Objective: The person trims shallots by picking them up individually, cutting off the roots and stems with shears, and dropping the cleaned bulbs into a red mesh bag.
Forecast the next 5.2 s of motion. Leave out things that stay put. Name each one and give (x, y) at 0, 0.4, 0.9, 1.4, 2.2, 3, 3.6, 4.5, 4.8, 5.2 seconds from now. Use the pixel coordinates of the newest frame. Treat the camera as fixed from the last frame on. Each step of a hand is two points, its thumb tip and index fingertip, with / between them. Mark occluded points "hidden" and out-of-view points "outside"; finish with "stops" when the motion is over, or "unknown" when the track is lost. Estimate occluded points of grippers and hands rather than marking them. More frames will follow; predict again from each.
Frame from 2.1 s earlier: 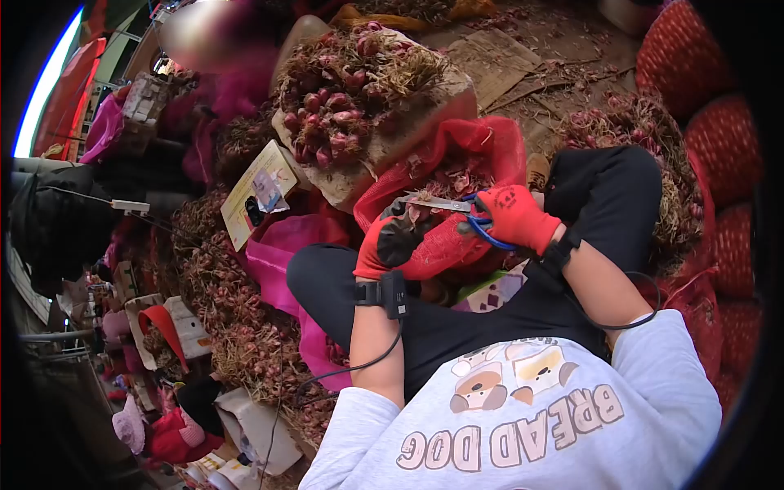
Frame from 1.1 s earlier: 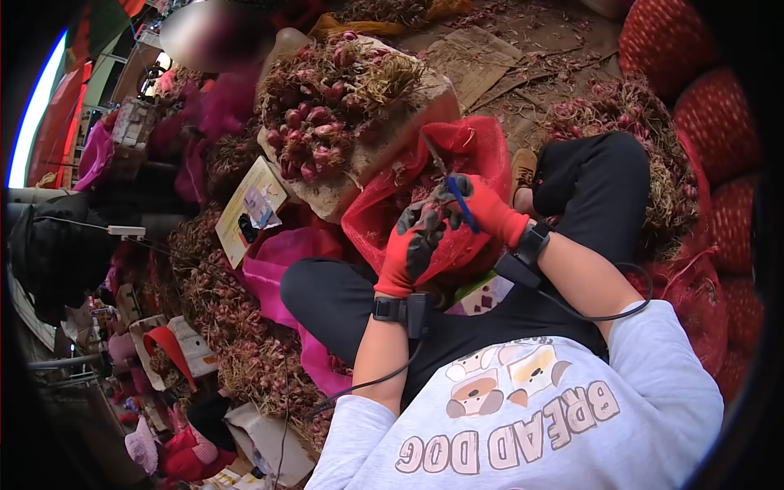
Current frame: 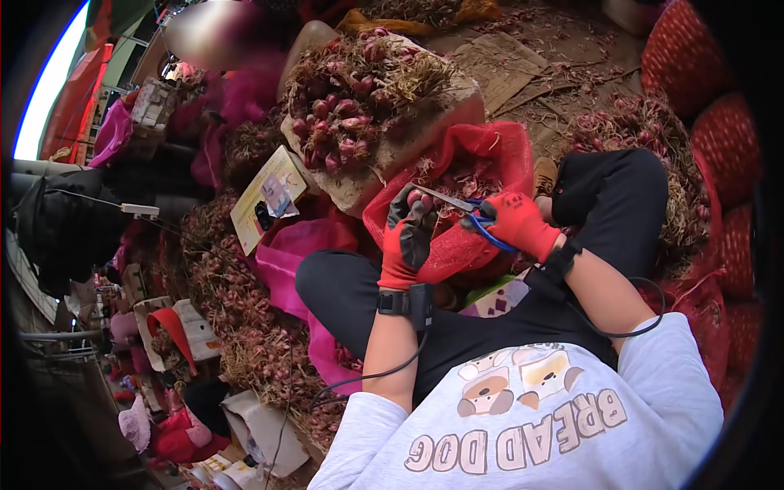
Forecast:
blue-handled shears: (472, 209) (472, 211) (453, 198) (474, 171) (452, 186) (471, 182) (474, 172) (470, 124) (437, 104) (436, 151)
small shallot cluster: (419, 200) (418, 202) (447, 215) (452, 208) (450, 216) (443, 205) (299, 335) hidden hidden hidden
small shallot cluster: hidden hidden hidden hidden hidden hidden hidden (396, 130) (375, 159) (381, 161)
left hand: (413, 209)/(407, 188) (401, 201)/(411, 191) (459, 220)/(463, 213) (452, 210)/(450, 198) (440, 204)/(456, 207) (441, 203)/(444, 197) (296, 329)/(299, 325) (411, 142)/(387, 123) (370, 152)/(373, 142) (370, 152)/(380, 142)
right hand: (468, 225)/(491, 219) (467, 229)/(489, 223) (458, 217)/(454, 201) (470, 190)/(466, 190) (456, 208)/(451, 190) (460, 205)/(458, 201) (467, 190)/(484, 180) (465, 141)/(474, 142) (431, 109)/(450, 121) (436, 156)/(451, 181)

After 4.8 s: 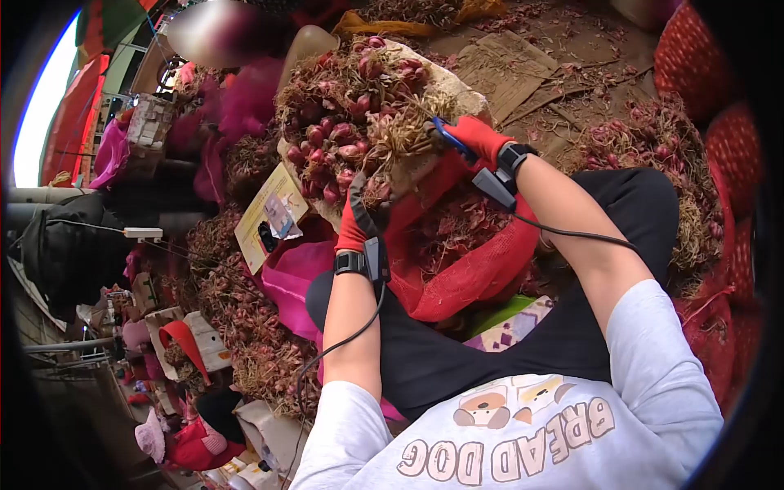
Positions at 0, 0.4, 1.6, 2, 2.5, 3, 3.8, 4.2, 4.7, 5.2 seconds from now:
blue-handled shears: (441, 130) (440, 191) (421, 179) (416, 158) (473, 215) (486, 214) (487, 257) (477, 268) (478, 264) (475, 273)
small shallot cluster: (375, 191) (381, 196) (378, 195) (390, 211) (454, 243) (453, 247) (412, 256) (416, 254) (428, 252) (431, 250)
left hand: (369, 184)/(372, 172) (369, 188)/(379, 174) (362, 190)/(376, 177) (371, 210)/(385, 196) (459, 274)/(453, 242) (443, 258)/(454, 242) (408, 251)/(426, 244) (415, 253)/(436, 252) (418, 255)/(424, 243) (409, 249)/(419, 250)
right hand: (434, 137)/(455, 148) (440, 198)/(457, 222) (416, 184)/(437, 201) (415, 166)/(438, 174) (468, 245)/(468, 242) (480, 243)/(476, 241) (497, 278)/(512, 253) (479, 295)/(500, 266) (476, 292)/(496, 260) (468, 303)/(486, 278)

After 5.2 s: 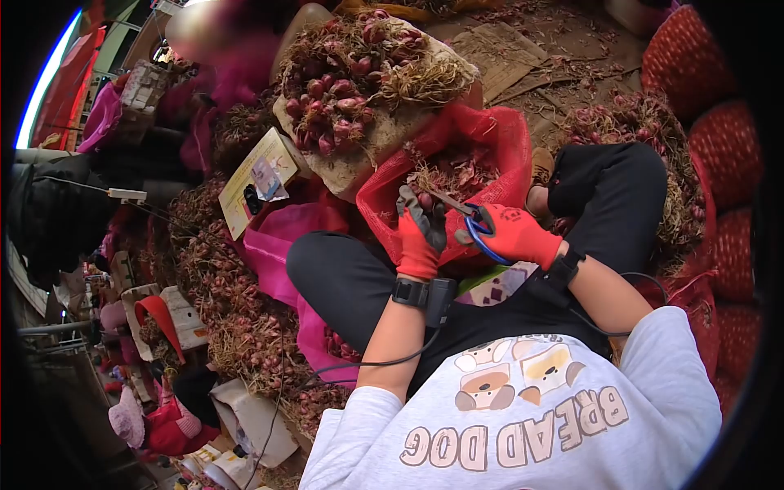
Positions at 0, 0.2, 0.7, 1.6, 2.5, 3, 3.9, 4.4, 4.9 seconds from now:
blue-handled shears: (469, 212) (470, 209) (476, 201) (476, 215) (474, 212) (475, 212) (466, 162) (476, 155) (474, 188)
small shallot cluster: (424, 195) (430, 192) (422, 194) (414, 197) (414, 193) (420, 193) (448, 186) (445, 187) (409, 187)
left hand: (403, 193)/(412, 194) (416, 190)/(425, 192) (402, 187)/(408, 183) (400, 189)/(405, 187) (394, 185)/(404, 184) (397, 186)/(409, 186) (455, 209)/(459, 192) (439, 197)/(433, 171) (406, 195)/(393, 167)
right hand: (464, 238)/(478, 220) (464, 236)/(486, 212) (468, 218)/(485, 221) (476, 231)/(494, 228) (468, 231)/(490, 228) (471, 228)/(496, 231) (463, 183)/(464, 176) (469, 171)/(464, 175) (473, 212)/(493, 190)

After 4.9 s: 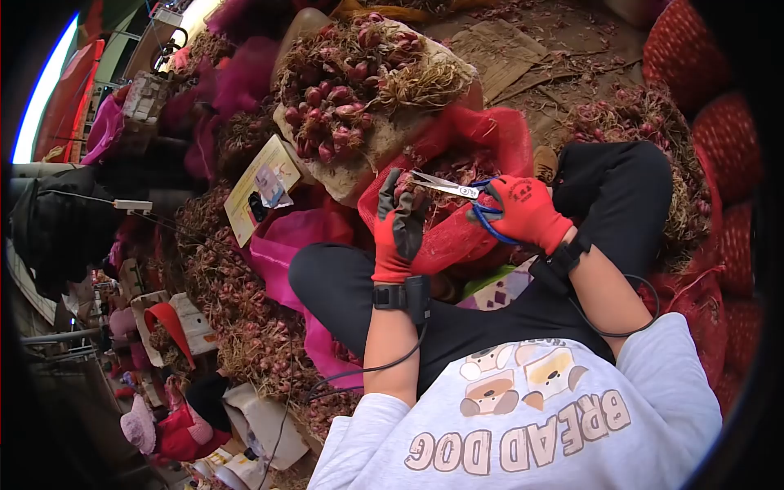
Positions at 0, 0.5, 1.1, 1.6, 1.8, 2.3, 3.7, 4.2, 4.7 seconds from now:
blue-handled shears: (473, 194) (475, 199) (479, 206) (485, 197) (481, 202) (482, 199) (464, 181) stops
small shallot cluster: (408, 194) (413, 206) (416, 211) (417, 199) (416, 200) (413, 195) (451, 209) stops
left hand: (406, 202)/(392, 173) (395, 208)/(408, 179) (404, 202)/(418, 183) (409, 199)/(409, 179) (408, 202)/(414, 180) (406, 197)/(405, 176) (436, 197)/(442, 198) (434, 189)/(427, 180) (437, 196)/(447, 196)
right hand: (473, 217)/(493, 194) (492, 213)/(503, 197) (489, 223)/(508, 205) (484, 223)/(503, 201) (488, 223)/(505, 200) (484, 221)/(506, 201) (467, 218)/(458, 201) (466, 207)/(455, 189) (465, 210)/(453, 187)

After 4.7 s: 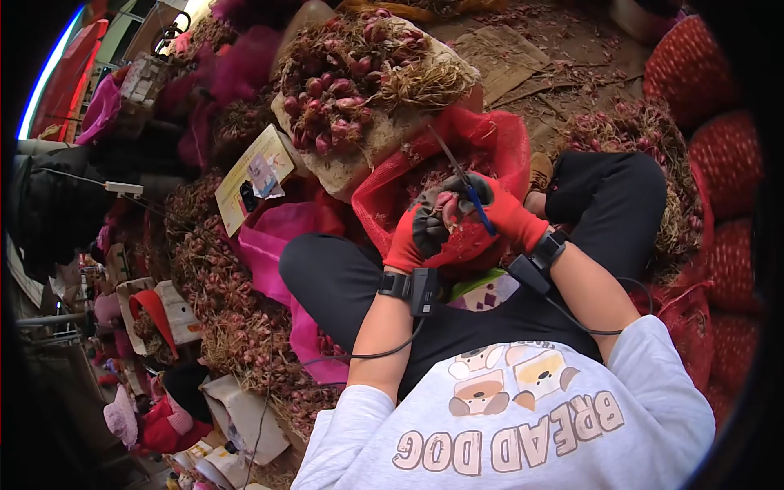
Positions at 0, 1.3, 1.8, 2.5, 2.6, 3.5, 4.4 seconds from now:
blue-handled shears: (464, 179) (478, 166) (460, 181) (478, 169) (477, 169) (484, 161) (484, 161)
small shallot cluster: (447, 207) (451, 189) (446, 191) (463, 204) (465, 203) (459, 189) (464, 200)
left hand: (433, 195)/(444, 195) (449, 202)/(451, 185) (445, 205)/(451, 190) (441, 209)/(447, 199) (440, 209)/(447, 202) (447, 204)/(451, 186) (449, 198)/(455, 183)
right hand: (461, 210)/(451, 186) (465, 192)/(460, 171) (464, 198)/(459, 176) (472, 188)/(461, 197) (476, 191)/(465, 201) (465, 187)/(461, 181) (472, 184)/(465, 188)

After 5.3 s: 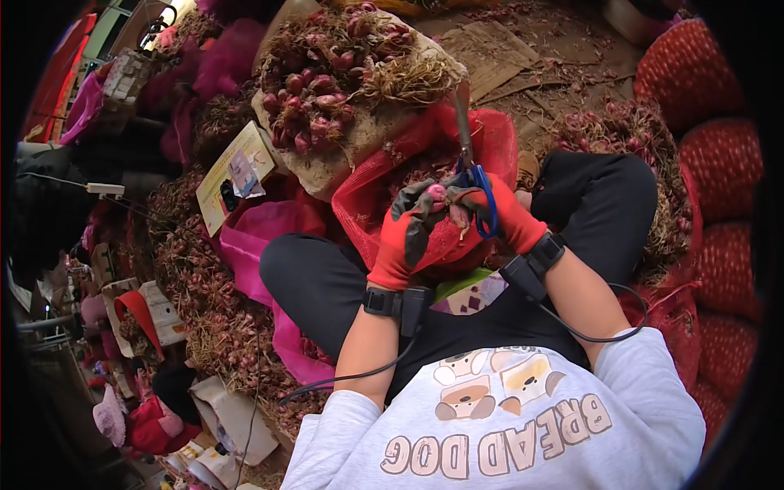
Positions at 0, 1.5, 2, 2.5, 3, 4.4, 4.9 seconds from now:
blue-handled shears: (469, 165) (444, 192) (449, 196) (449, 200) (451, 202) (455, 189) (475, 169)
small shallot cluster: (446, 201) (421, 206) (397, 210) (393, 210) (396, 206) (411, 203) (437, 199)
left hand: (432, 200)/(437, 186) (405, 199)/(430, 198) (375, 187)/(392, 214) (383, 191)/(401, 197) (378, 186)/(402, 198) (396, 188)/(407, 207) (444, 209)/(444, 192)
right hand: (456, 195)/(453, 199) (437, 220)/(437, 190) (448, 223)/(464, 190) (453, 220)/(471, 199) (450, 227)/(471, 199) (446, 209)/(454, 202) (461, 189)/(449, 187)

